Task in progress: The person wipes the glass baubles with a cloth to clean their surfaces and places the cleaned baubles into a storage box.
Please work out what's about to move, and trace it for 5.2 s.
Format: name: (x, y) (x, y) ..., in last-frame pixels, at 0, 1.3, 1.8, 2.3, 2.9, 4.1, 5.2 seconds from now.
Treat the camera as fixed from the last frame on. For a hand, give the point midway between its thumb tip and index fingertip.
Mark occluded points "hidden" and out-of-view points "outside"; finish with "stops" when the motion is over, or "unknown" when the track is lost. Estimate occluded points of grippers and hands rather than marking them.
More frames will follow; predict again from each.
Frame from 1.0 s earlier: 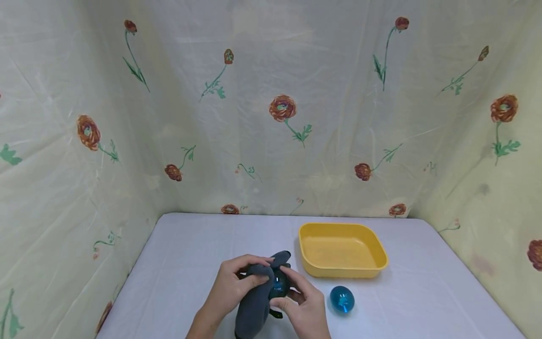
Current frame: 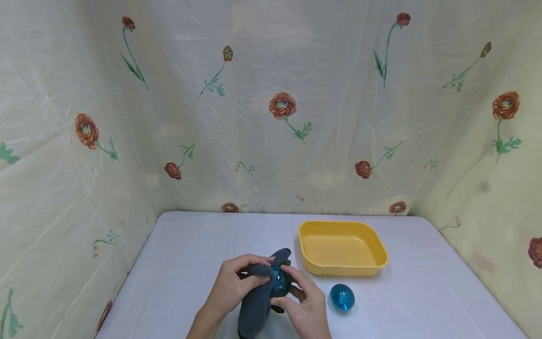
left hand: (280, 261) (283, 269) (282, 268) (282, 263) (281, 258) (281, 267) (284, 272)
right hand: (285, 272) (292, 264) (291, 263) (288, 265) (287, 270) (287, 270) (292, 268)

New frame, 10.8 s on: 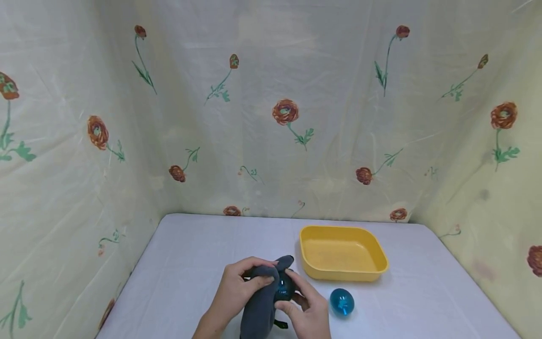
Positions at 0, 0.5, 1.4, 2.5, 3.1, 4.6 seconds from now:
left hand: (285, 264) (285, 264) (290, 274) stops
right hand: (289, 275) (290, 274) (295, 271) stops

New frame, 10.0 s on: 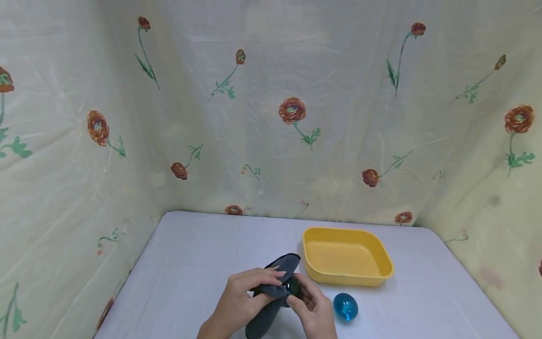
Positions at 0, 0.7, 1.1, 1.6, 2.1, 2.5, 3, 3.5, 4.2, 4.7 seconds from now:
dark gray cloth: (270, 295) (264, 293) (260, 293) (255, 290) (254, 288) (252, 287) (252, 287) (254, 287) stops
teal glass bauble: (292, 286) (299, 276) (312, 263) (320, 259) (326, 257) (323, 258) (321, 261) (321, 263) stops
left hand: (291, 279) (284, 276) (279, 274) (274, 271) (273, 267) (272, 267) (272, 267) (273, 267) (275, 268) (277, 269)
right hand: (299, 272) (308, 260) (319, 250) (326, 246) (331, 245) (327, 246) (325, 250) (325, 253) (326, 249) (331, 244)

